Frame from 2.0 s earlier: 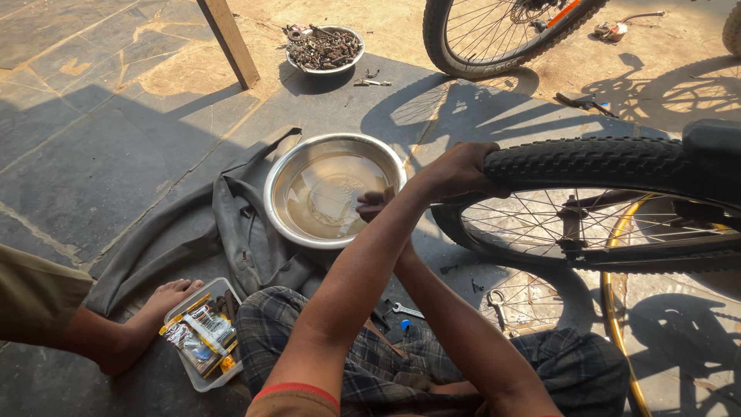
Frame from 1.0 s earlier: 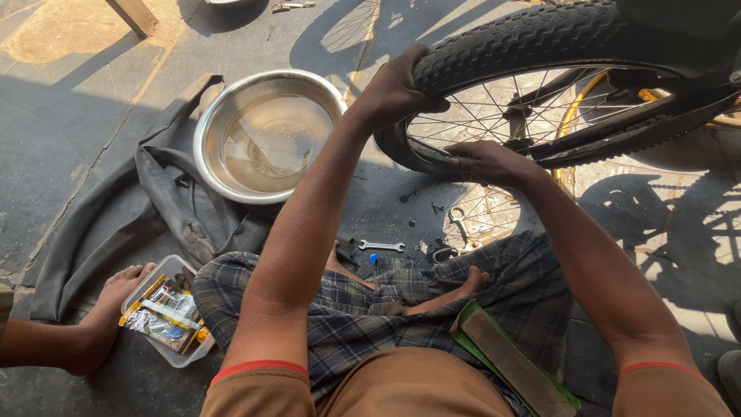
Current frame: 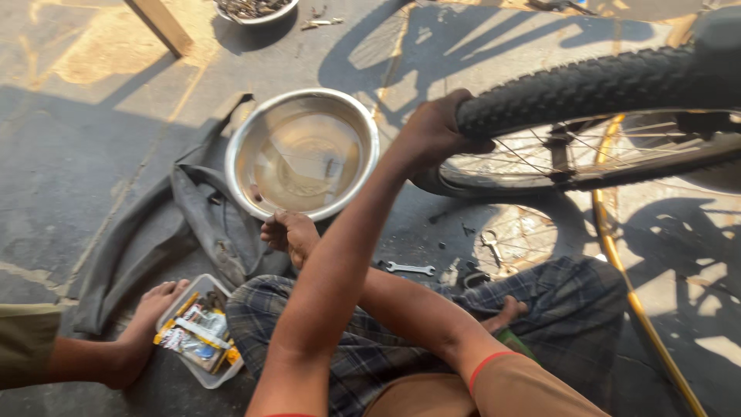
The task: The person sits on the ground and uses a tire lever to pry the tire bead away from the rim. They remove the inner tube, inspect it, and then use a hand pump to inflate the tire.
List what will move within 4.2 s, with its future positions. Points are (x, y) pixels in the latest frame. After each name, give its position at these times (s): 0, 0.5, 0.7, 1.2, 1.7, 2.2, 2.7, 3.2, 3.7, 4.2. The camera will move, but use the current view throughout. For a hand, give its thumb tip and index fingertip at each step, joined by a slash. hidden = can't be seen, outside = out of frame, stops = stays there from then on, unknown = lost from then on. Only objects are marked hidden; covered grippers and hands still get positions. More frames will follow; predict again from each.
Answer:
bicycle wheel with knobby black tire: (559, 130) (553, 128) (563, 132) (545, 135) stops
left hand: (492, 144)/(478, 110) (510, 130)/(494, 93) (516, 140)/(499, 90) (300, 94)/(308, 94) (215, 125)/(234, 133) (217, 113)/(239, 123) (232, 107)/(253, 117) (220, 114)/(242, 123) (181, 111)/(202, 112) (197, 122)/(218, 125)
right hand: (294, 208)/(282, 219) (411, 216)/(409, 216) (471, 218)/(471, 218) (481, 230)/(485, 228) (475, 241)/(478, 238) (471, 254)/(480, 257) (463, 256)/(474, 260) (468, 260)/(479, 263) (472, 258)/(479, 260) (467, 255)/(474, 258)

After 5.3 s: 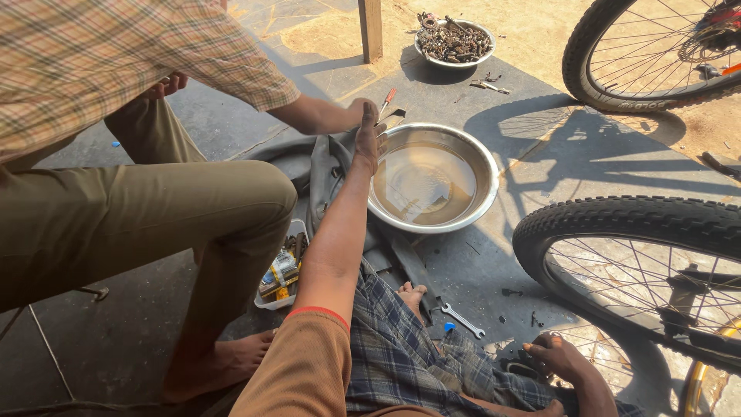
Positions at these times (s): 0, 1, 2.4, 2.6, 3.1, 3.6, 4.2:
bicycle wheel with knobby black tire: (677, 278) (677, 278) (677, 278) (690, 266) (689, 270) (682, 272) (691, 302)
red-handled screwdriver: (387, 102) (327, 119) (612, 289) (609, 275) (599, 276) (559, 268) hidden
left hand: (365, 107)/(374, 115) (327, 132)/(325, 126) (559, 251)/(543, 199) (596, 241)/(597, 184) (599, 238)/(599, 203) (598, 227)/(596, 203) (592, 247)/(594, 218)
right hand: (527, 345)/(534, 355) (525, 342)/(530, 348) (589, 307)/(590, 293) (605, 301)/(598, 289) (608, 301)/(600, 288) (535, 282)/(531, 279) (448, 220)/(442, 227)

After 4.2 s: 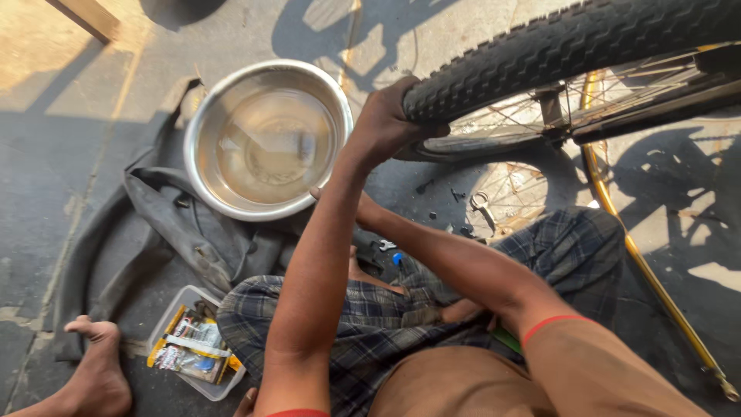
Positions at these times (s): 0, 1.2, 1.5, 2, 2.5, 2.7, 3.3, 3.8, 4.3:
bicycle wheel with knobby black tire: (553, 90) (554, 75) (554, 78) (556, 85) (564, 88) (557, 83) stops
red-handled screwdriver: hidden (450, 154) (399, 176) (394, 244) (426, 237) stops
left hand: (446, 128)/(431, 94) (439, 120)/(421, 78) (434, 127)/(419, 88) (434, 116)/(408, 74) (408, 141)/(399, 109) (403, 133)/(401, 108) (403, 130)/(398, 110) (402, 130)/(395, 95) (407, 134)/(391, 103)
right hand: (319, 180)/(321, 188) (443, 176)/(449, 170) (380, 181)/(382, 182) (395, 252)/(397, 246) (489, 175)/(502, 164) (507, 174)/(521, 163) (516, 173)/(521, 170) (508, 163)/(508, 168) (454, 192)/(462, 182)

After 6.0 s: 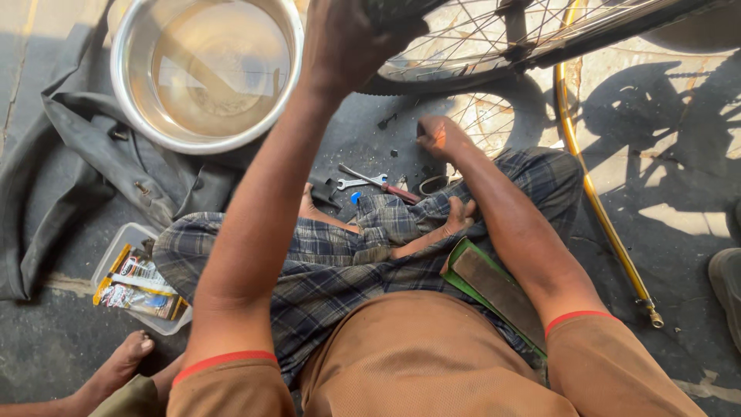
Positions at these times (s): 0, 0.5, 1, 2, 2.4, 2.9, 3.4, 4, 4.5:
bicycle wheel with knobby black tire: (515, 23) outside outside (501, 3) stops
small metal valve parts: hidden hidden hidden (343, 145) (327, 148) stops
left hand: (409, 30)/outside (396, 55)/(361, 19) outside (326, 139)/(349, 137) (306, 125)/(330, 124) (304, 124)/(328, 123) (307, 124)/(332, 122) stops
right hand: (422, 141)/(425, 135) (416, 118)/(412, 115) (429, 128)/(424, 117) (351, 119)/(350, 119) (409, 115)/(402, 109) (413, 66)/(410, 63) (400, 61)/(402, 61) (398, 71)/(399, 64) (391, 67)/(395, 75)

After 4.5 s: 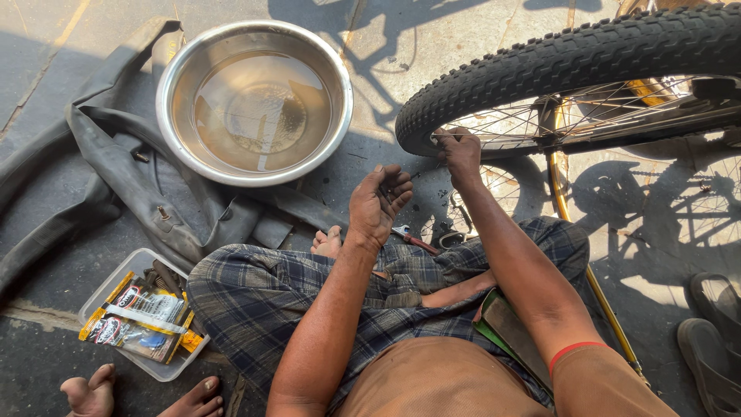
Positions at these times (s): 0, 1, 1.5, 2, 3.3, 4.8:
right hand: (437, 131)/(438, 138) (452, 134)/(445, 138) (449, 123)/(407, 134) (444, 124)/(413, 130) (453, 131)/(415, 131) (467, 145)/(438, 150)

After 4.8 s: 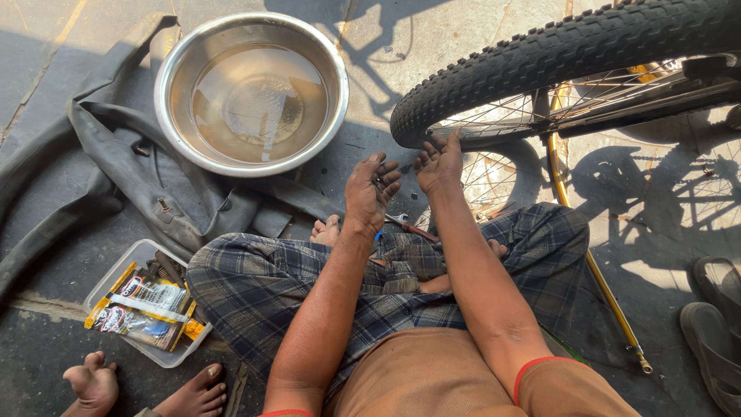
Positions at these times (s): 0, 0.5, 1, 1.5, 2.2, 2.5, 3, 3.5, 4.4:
left hand: (373, 158)/(385, 156) (369, 157)/(387, 153) (358, 157)/(384, 151) (369, 161)/(390, 159) (376, 161)/(388, 161) (378, 162)/(390, 163) (380, 162)/(390, 161) (391, 161)/(377, 136) (386, 157)/(382, 137)
right hand: (464, 135)/(435, 141) (468, 131)/(440, 135) (405, 173)/(406, 173) (413, 172)/(417, 169) (452, 129)/(449, 127) (443, 132)/(439, 132) (430, 145)/(436, 124) (435, 133)/(435, 126) (422, 155)/(426, 154)

